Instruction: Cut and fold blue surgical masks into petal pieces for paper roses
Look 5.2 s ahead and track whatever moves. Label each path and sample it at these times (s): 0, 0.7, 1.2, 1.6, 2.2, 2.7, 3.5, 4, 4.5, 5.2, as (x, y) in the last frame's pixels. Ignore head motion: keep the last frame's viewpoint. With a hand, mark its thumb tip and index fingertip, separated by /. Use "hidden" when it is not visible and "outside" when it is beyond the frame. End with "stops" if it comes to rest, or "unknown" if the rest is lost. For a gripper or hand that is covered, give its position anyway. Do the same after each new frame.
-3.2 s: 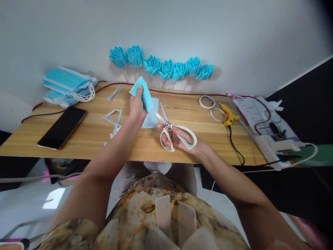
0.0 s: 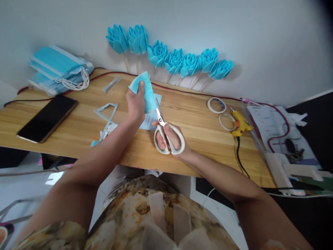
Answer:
white-handled scissors: (163, 125) (162, 124) (159, 130) (161, 126) (164, 122) (163, 123) (165, 121) (172, 114) (174, 114) (177, 111)
blue and white mask sheet: (146, 91) (143, 88) (131, 83) (136, 84) (144, 87) (141, 86) (147, 87) (150, 83) (153, 84) (154, 84)
left hand: (142, 78)/(144, 87) (138, 77)/(141, 83) (130, 73)/(133, 78) (131, 73)/(134, 79) (139, 77)/(143, 83) (135, 74)/(137, 82) (146, 74)/(147, 80) (158, 90)/(151, 80) (161, 94)/(154, 85) (165, 98)/(158, 93)
right hand: (165, 122)/(152, 126) (168, 114)/(145, 120) (171, 121)/(146, 129) (171, 120)/(146, 127) (171, 118)/(149, 122) (170, 121)/(147, 124) (173, 116)/(152, 119) (178, 107)/(158, 111) (181, 105)/(161, 112) (182, 101)/(162, 108)

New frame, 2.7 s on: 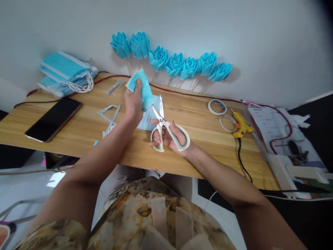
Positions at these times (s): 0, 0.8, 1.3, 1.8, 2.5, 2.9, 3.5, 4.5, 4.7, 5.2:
white-handled scissors: (163, 124) (166, 121) (173, 115) (174, 115) (177, 112) (177, 113) (177, 114) (170, 118) stops
blue and white mask sheet: (143, 88) (148, 89) (152, 85) (154, 86) (155, 86) (155, 85) (155, 86) (153, 88) (151, 87) (148, 87)
left hand: (137, 77)/(139, 84) (148, 77)/(149, 82) (159, 92)/(152, 83) (161, 96)/(155, 87) (166, 99)/(159, 94) (165, 101)/(159, 96) (165, 101)/(160, 93) (159, 87)/(155, 89) (155, 84)/(151, 83) (152, 83)/(148, 83)
right hand: (170, 121)/(148, 125) (174, 116)/(153, 119) (179, 108)/(159, 112) (181, 106)/(161, 113) (182, 103)/(163, 109) (185, 102)/(163, 109) (182, 105)/(160, 109) (175, 115)/(157, 114) stops

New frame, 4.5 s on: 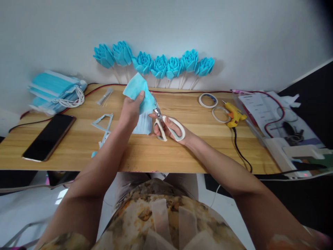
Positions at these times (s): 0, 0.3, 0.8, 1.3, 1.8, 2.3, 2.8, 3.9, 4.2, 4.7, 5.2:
white-handled scissors: (161, 119) (160, 120) (160, 120) (162, 118) (164, 116) (165, 113) (164, 115) (161, 119) (161, 120) (160, 121) (169, 113)
blue and white mask sheet: (141, 92) (139, 92) (136, 92) (140, 91) (142, 92) (141, 90) (142, 91) (138, 94) (135, 94) (118, 89) (131, 94)
left hand: (145, 91)/(143, 93) (142, 88)/(139, 88) (140, 88)/(137, 88) (146, 90)/(145, 91) (155, 103)/(147, 99) (153, 100)/(147, 96) (139, 84)/(142, 96) (133, 84)/(142, 92) (140, 88)/(139, 94) (124, 83)/(125, 88) (135, 86)/(135, 95)
right hand: (165, 116)/(148, 117) (163, 116)/(147, 119) (164, 115)/(147, 119) (166, 113)/(150, 117) (167, 111)/(152, 116) (168, 107)/(152, 114) (165, 112)/(151, 116) (166, 110)/(146, 119) (163, 112)/(148, 119) (164, 112)/(145, 121) (173, 102)/(151, 110)

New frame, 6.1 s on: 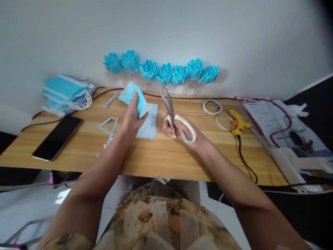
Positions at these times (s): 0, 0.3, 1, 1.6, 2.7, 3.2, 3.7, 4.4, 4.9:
white-handled scissors: (173, 117) (168, 125) (165, 126) (169, 119) (172, 118) stops
blue and white mask sheet: (134, 98) (133, 98) (138, 98) (148, 97) (148, 96) (146, 95) (150, 96) stops
right hand: (173, 120)/(162, 116) (176, 124)/(160, 131) (168, 124)/(157, 130) (175, 115)/(160, 122) (178, 114)/(162, 120) (178, 115)/(164, 122) (176, 113)/(164, 120) (176, 112)/(164, 119) (174, 115)/(162, 119)

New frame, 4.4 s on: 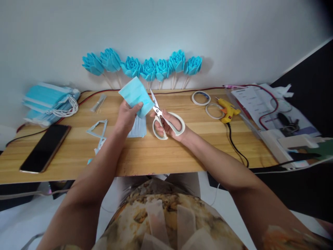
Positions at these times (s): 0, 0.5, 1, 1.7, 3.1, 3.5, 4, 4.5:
white-handled scissors: (160, 115) (160, 115) (155, 118) (150, 126) (161, 111) (165, 109) (173, 104) (172, 104)
blue and white mask sheet: (136, 96) (135, 95) (135, 100) (126, 99) (139, 103) (146, 105) (160, 114) (156, 118)
left hand: (144, 103)/(139, 98) (143, 102)/(139, 97) (130, 92)/(133, 101) (121, 91)/(124, 100) (132, 96)/(135, 101) (138, 96)/(141, 104) (163, 113)/(160, 111) (158, 110)/(156, 113)
right hand: (161, 108)/(151, 116) (158, 111)/(150, 116) (148, 124)/(147, 120) (153, 122)/(142, 129) (149, 124)/(153, 109) (153, 118)/(158, 107) (158, 109)/(164, 100) (158, 110)/(162, 100)

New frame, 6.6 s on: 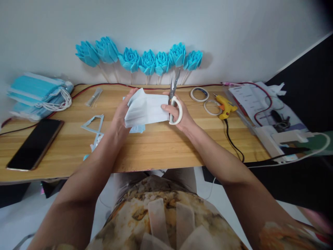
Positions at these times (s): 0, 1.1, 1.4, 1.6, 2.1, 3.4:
white-handled scissors: (172, 99) (169, 100) (160, 110) stops
blue and white mask sheet: (146, 108) (132, 84) (133, 83) (138, 86) (138, 86) (138, 90)
right hand: (160, 105)/(162, 95) (160, 100)/(160, 98) (151, 116)/(150, 111) (150, 116)/(149, 113) (150, 116)/(149, 114) (149, 118)/(148, 113)

